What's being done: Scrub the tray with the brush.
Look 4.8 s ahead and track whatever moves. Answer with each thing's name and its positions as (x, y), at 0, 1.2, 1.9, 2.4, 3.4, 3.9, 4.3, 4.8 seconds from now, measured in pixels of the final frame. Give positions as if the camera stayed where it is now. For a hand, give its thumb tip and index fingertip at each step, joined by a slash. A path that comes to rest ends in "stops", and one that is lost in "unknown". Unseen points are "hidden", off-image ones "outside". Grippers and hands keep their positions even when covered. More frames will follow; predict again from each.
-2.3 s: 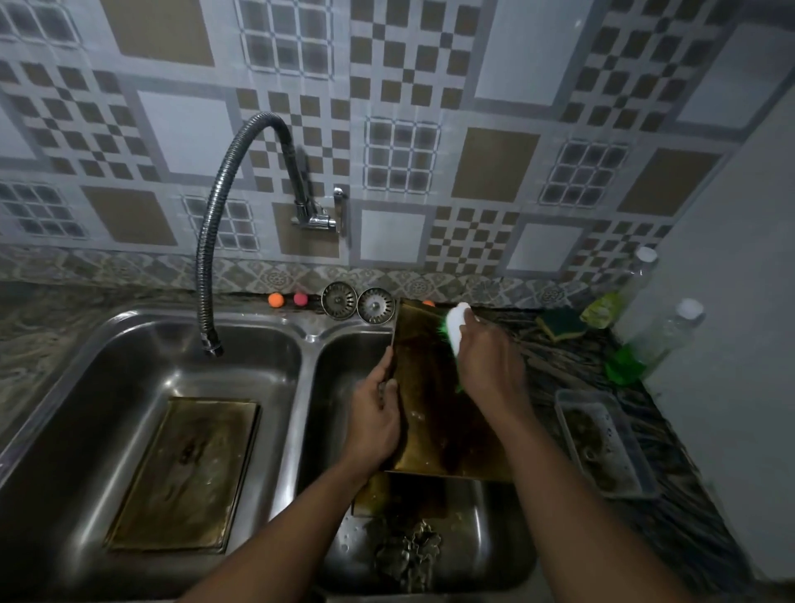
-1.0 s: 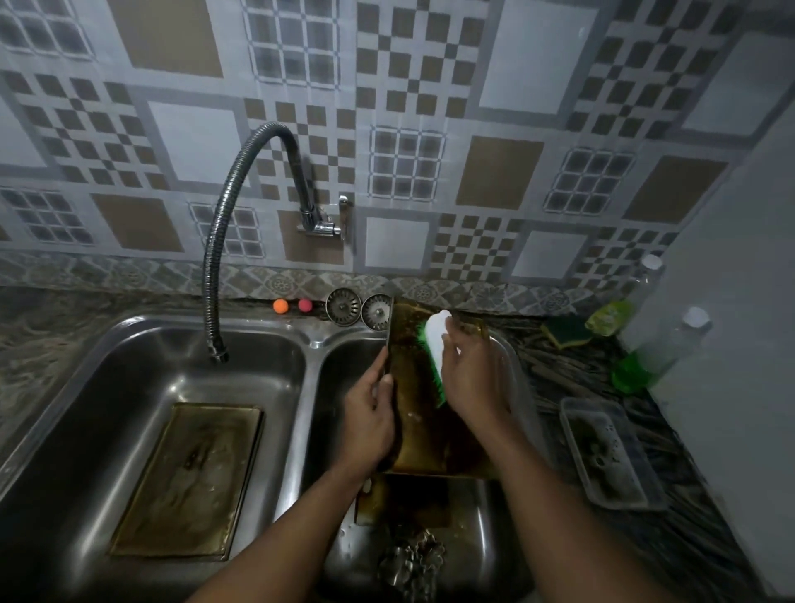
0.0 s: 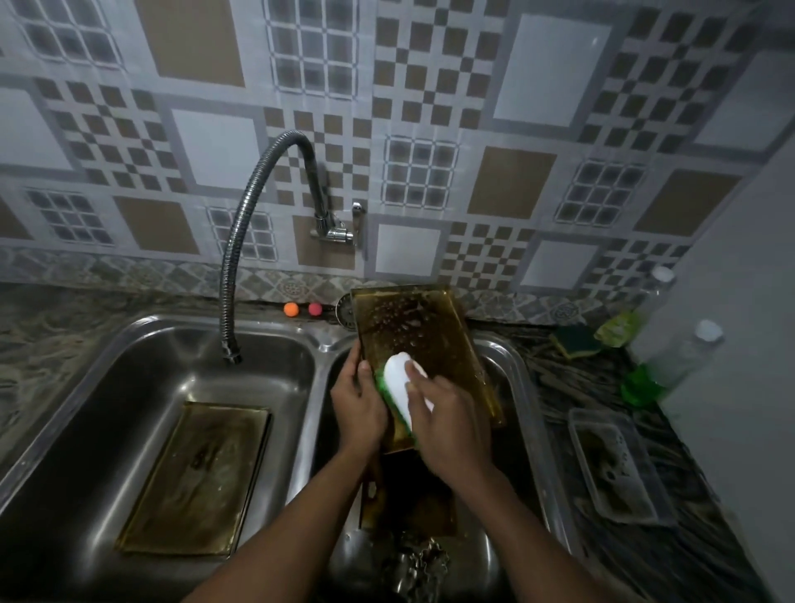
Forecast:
white scrub brush with green bristles: (400, 388) (461, 380) (481, 338) (506, 385) (462, 368) (464, 364) (442, 351) (417, 345)
stained rectangular metal tray: (422, 363) (424, 389) (443, 397) (430, 376) (430, 350) (432, 398) (439, 417) (436, 416)
left hand: (364, 363)/(362, 339) (367, 380)/(362, 353) (378, 386)/(377, 357) (367, 365)/(366, 339) (454, 341)/(424, 301) (385, 355)/(375, 315) (400, 364)/(388, 330) (397, 356)/(388, 324)
right hand: (410, 384)/(408, 356) (470, 362)/(469, 347) (500, 318)/(502, 301) (481, 383)/(493, 344) (440, 408)/(445, 359) (475, 361)/(483, 326) (461, 333)/(468, 309) (434, 327)/(432, 301)

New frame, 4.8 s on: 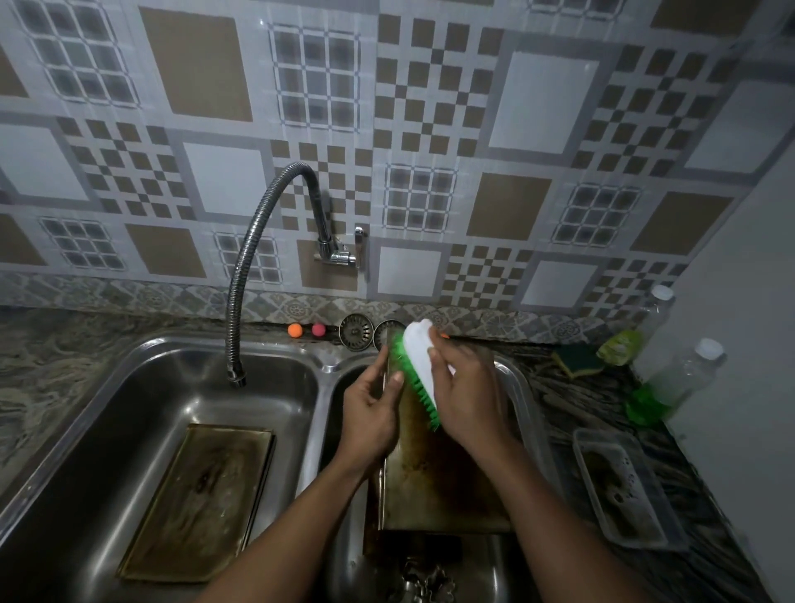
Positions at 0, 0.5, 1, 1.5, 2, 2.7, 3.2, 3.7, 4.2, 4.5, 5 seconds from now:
white scrub brush with green bristles: (419, 367) (409, 369) (417, 399) (426, 399) (437, 430) (485, 389) (460, 378) (458, 352) (529, 384) (614, 462) (616, 480)
stained rectangular metal tray: (439, 438) (435, 434) (424, 396) (411, 379) (405, 370) (410, 380) (420, 395) (440, 426) (426, 426) (424, 431) (419, 422)
left hand: (398, 377)/(390, 345) (389, 366)/(381, 335) (368, 359)/(356, 331) (351, 355)/(333, 326) (343, 353)/(324, 329) (345, 355)/(325, 330) (363, 362)/(346, 333) (386, 375)/(377, 341) (372, 372)/(363, 338) (393, 379)/(379, 343) (415, 379)/(408, 363)
right hand: (434, 349)/(433, 323) (427, 349)/(426, 325) (433, 390)/(430, 360) (440, 403)/(440, 371) (451, 441)/(445, 404) (497, 384)/(501, 355) (474, 370)/(478, 343) (471, 336)/(475, 319) (540, 368)/(542, 353) (622, 455)/(630, 440) (471, 439)/(478, 410)

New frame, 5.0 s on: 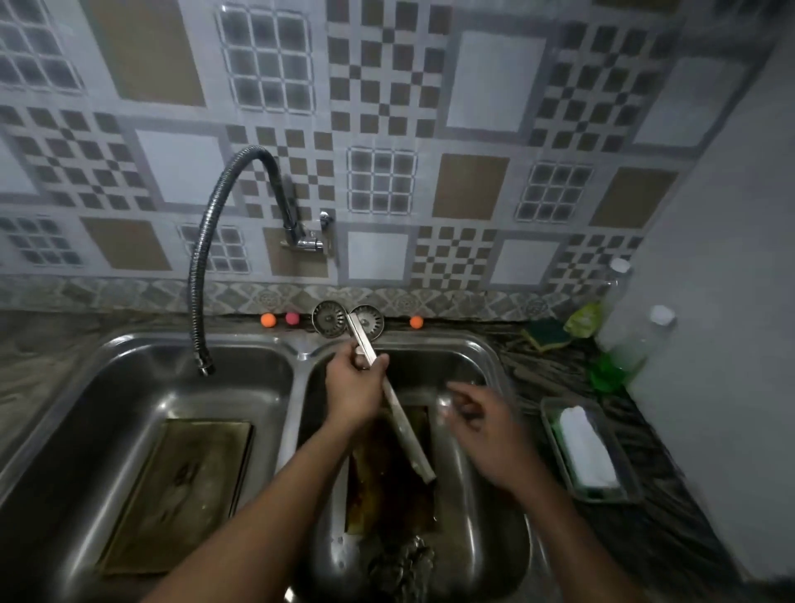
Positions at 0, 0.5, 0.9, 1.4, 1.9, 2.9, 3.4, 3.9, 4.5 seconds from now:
stained rectangular metal tray: (391, 400) (387, 397) (334, 417) (157, 458) (172, 486) stops
stained rectangular metal tray: (388, 476) (388, 476) (388, 476) (388, 476) (388, 476) (388, 476) (388, 476) (391, 459) (395, 423)
left hand: (384, 357)/(377, 342) (360, 381)/(349, 352) (258, 437)/(270, 401) (86, 471)/(98, 444) (110, 495)/(132, 472) (230, 435)/(238, 412) (349, 452)/(350, 437) (356, 467)/(356, 468) (351, 435)/(351, 429)
right hand: (438, 410)/(445, 383) (438, 402)/(434, 362) (379, 432)/(385, 395) (190, 481)/(188, 461) (201, 498)/(183, 488) (282, 441)/(274, 434) (427, 458)/(419, 450) (430, 473)/(429, 465) (437, 435)/(435, 436)

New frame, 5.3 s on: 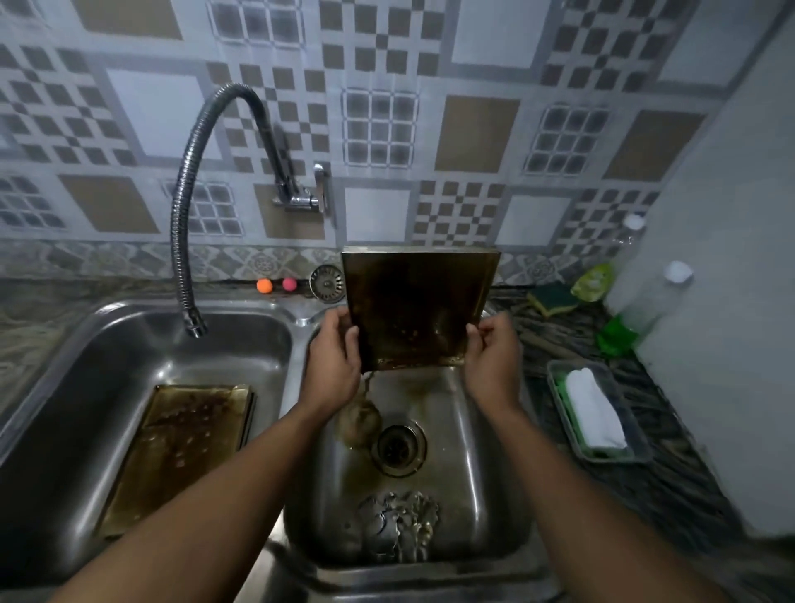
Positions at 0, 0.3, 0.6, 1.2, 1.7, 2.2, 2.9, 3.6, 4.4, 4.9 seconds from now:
white scrub brush with green bristles: (593, 409) (593, 409) (593, 409) (592, 371) (435, 300) (428, 296) (390, 283) (425, 297) (404, 380) (450, 355)
stained rectangular metal tray: (416, 308) (421, 297) (408, 284) (399, 306) (415, 338) (415, 344) (428, 350) (405, 326) (386, 314) (378, 303)
left hand: (355, 325)/(361, 321) (361, 322)/(364, 310) (356, 310)/(356, 297) (362, 317)/(357, 304) (360, 319)/(355, 284) (361, 329)/(354, 293) (374, 323)/(371, 288) (350, 307)/(345, 275) (324, 308)/(316, 279) (321, 297)/(310, 272)
right hand: (472, 326)/(474, 332) (483, 316)/(485, 316) (501, 331)/(505, 320) (604, 364)/(610, 349) (452, 285)/(454, 256) (445, 294)/(444, 260) (406, 264)/(407, 239) (440, 290)/(442, 264) (408, 380)/(396, 356) (457, 343)/(454, 321)

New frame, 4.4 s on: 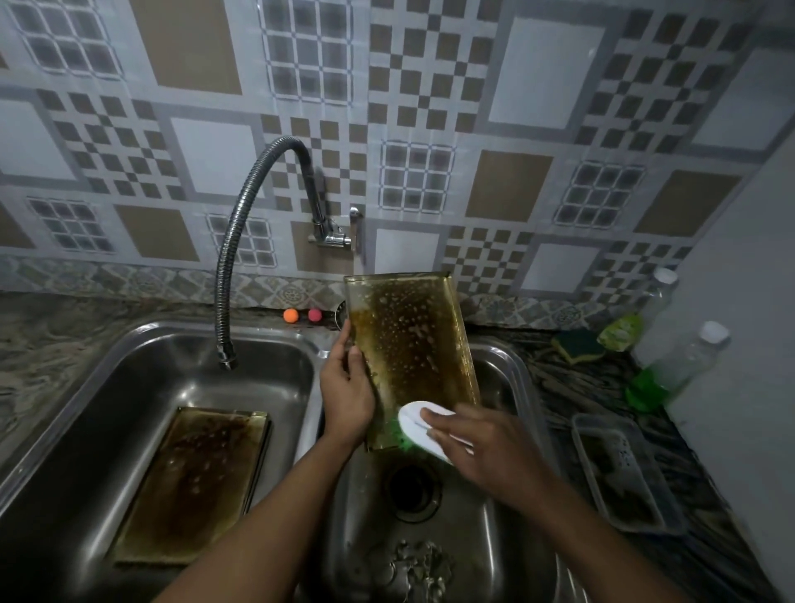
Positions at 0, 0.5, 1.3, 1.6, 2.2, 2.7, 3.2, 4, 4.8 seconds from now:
white scrub brush with green bristles: (429, 430) (476, 406) (474, 360) (474, 363) (458, 325) (451, 358) (511, 386) (474, 361) (461, 358)
stained rectangular metal tray: (411, 357) (405, 346) (427, 352) (423, 358) (455, 387) (434, 373) (409, 352) (424, 337) (434, 391)
left hand: (352, 347)/(345, 319) (350, 338)/(340, 312) (371, 337)/(362, 305) (371, 344)/(362, 311) (404, 363)/(400, 328) (384, 355)/(380, 323) (347, 341)/(343, 311) (442, 340)/(422, 306) (396, 351)/(377, 312)
right hand: (432, 430)/(421, 404) (483, 394)/(481, 370) (489, 340)/(484, 335) (483, 343)/(485, 340) (477, 308)/(474, 303) (467, 338)/(463, 335) (502, 360)/(498, 343) (440, 388)/(441, 357) (470, 342)/(478, 316)

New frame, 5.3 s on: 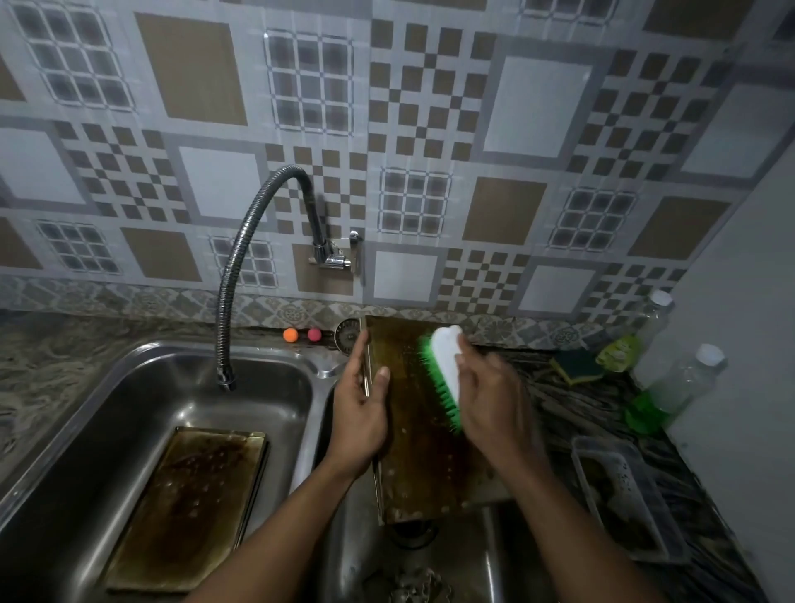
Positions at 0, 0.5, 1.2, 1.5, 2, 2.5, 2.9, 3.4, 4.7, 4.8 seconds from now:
white scrub brush with green bristles: (443, 372) (427, 348) (421, 387) (387, 396) (396, 431) (415, 423) (409, 392) (589, 431) (621, 502) (621, 502)
stained rectangular metal tray: (430, 416) (439, 426) (414, 401) (413, 370) (401, 357) (400, 361) (411, 376) (399, 412) (406, 479) (405, 471)
left hand: (385, 367)/(367, 327) (389, 367)/(380, 333) (364, 345)/(354, 316) (352, 347)/(337, 313) (339, 341)/(322, 311) (337, 341)/(320, 313) (355, 351)/(343, 323) (359, 369)/(341, 335) (388, 425)/(375, 379) (364, 445)/(351, 407)
right hand: (462, 357)/(466, 327) (445, 333)/(448, 307) (438, 379)/(438, 349) (395, 397)/(393, 364) (405, 441)/(404, 405) (429, 433)/(428, 396) (423, 399)/(423, 364) (599, 425)/(602, 403) (453, 473)/(448, 471) (460, 477)/(452, 467)

